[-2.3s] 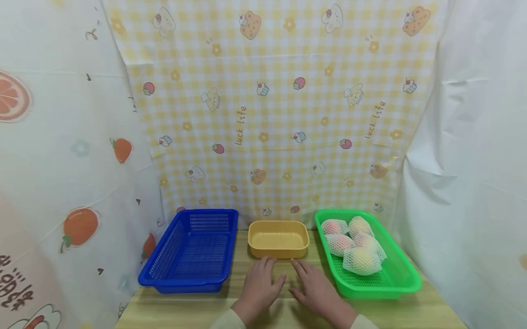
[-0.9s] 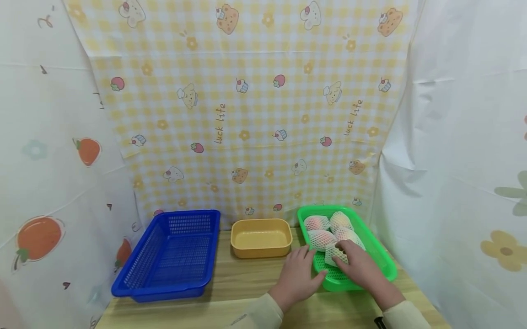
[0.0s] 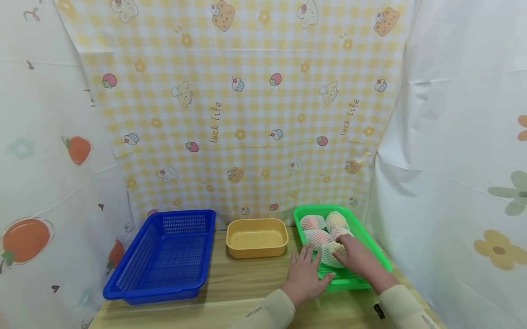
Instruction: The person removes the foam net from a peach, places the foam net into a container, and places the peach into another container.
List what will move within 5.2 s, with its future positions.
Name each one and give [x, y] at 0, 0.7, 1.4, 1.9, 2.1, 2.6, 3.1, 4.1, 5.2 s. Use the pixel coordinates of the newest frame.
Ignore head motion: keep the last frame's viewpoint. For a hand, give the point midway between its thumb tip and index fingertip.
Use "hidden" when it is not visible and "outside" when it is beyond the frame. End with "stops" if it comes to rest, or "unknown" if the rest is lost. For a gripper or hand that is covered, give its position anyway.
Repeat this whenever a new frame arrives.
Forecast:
pale yellow peach: [338, 253] [337, 253] [336, 253] [335, 253] [334, 251] [334, 246] [328, 242] [280, 252] [260, 275]
white foam net: [333, 254] [332, 253] [332, 254] [331, 254] [330, 251] [331, 246] [325, 242] [277, 253] [257, 275]
right hand: [332, 250] [330, 255] [331, 257] [331, 258] [331, 254] [332, 248] [324, 243] [275, 256] [257, 277]

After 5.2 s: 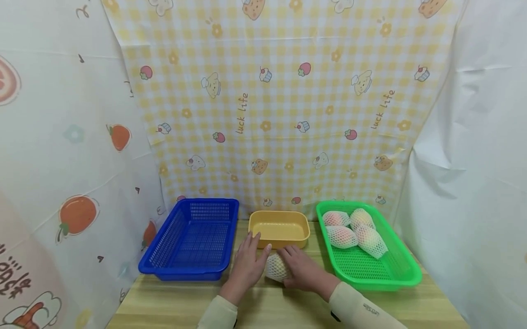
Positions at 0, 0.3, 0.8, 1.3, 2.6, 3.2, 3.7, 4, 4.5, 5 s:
pale yellow peach: [280, 267] [280, 267] [281, 263] [283, 256] [283, 253] [283, 255] [283, 254] [287, 252] stops
white foam net: [278, 267] [277, 267] [278, 263] [282, 256] [281, 253] [281, 255] [281, 254] stops
right hand: [277, 268] [276, 268] [277, 266] [283, 258] [284, 245] [280, 251] stops

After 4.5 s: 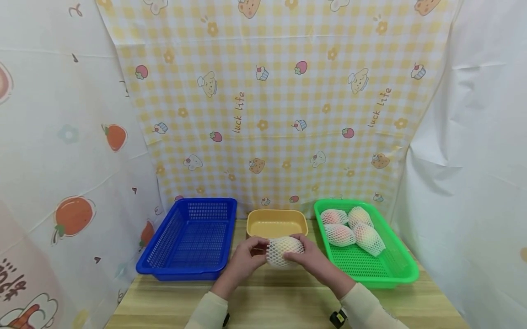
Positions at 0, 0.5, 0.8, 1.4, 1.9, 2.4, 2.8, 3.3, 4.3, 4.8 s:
pale yellow peach: [287, 251] [286, 252] [284, 253] [283, 254] [282, 254] [281, 254] [279, 255] stops

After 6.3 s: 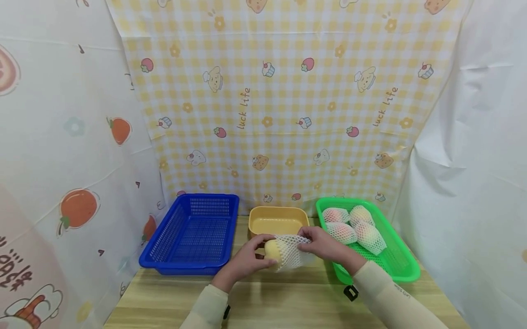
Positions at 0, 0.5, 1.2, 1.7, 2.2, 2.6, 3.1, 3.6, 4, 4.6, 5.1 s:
white foam net: [294, 251] [296, 242] [290, 219] [279, 208] [271, 202] [266, 206] [266, 218] [266, 222] [263, 224] [270, 224] [270, 224]
right hand: [295, 246] [297, 235] [293, 213] [283, 205] [277, 202] [272, 208] [271, 220] [265, 226] [262, 228] [261, 230] [267, 222]

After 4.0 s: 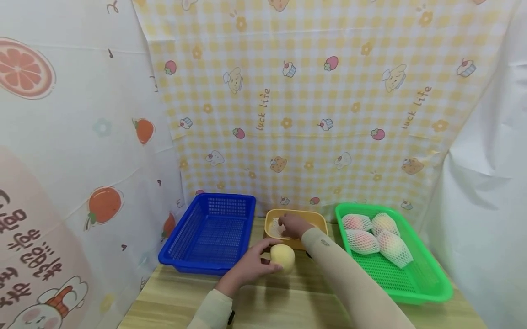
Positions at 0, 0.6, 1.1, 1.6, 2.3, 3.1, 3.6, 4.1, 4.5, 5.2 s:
pale yellow peach: [282, 258] [281, 258] [282, 257] [284, 254] [287, 256] [281, 251] [244, 227] [224, 213] [217, 202] [214, 209]
left hand: [281, 255] [280, 255] [280, 254] [282, 251] [285, 254] [279, 249] [244, 225] [225, 211] [218, 198] [211, 205]
right hand: [278, 231] [277, 232] [284, 226] [295, 236] [303, 252] [301, 257] [302, 262] [301, 266] [302, 271] [305, 275]

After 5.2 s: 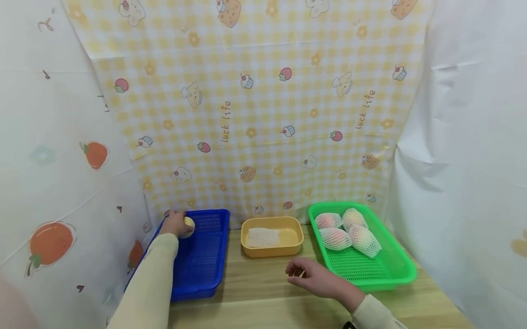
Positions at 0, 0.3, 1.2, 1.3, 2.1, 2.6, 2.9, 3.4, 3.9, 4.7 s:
left hand: [183, 223] [184, 229] [180, 226] [181, 225] [244, 222] [282, 242] [304, 249] [331, 259] [344, 265] [344, 266]
right hand: [283, 279] [288, 280] [285, 284] [285, 285] [290, 280] [313, 260] [330, 250] [342, 250] [351, 250] [359, 230]

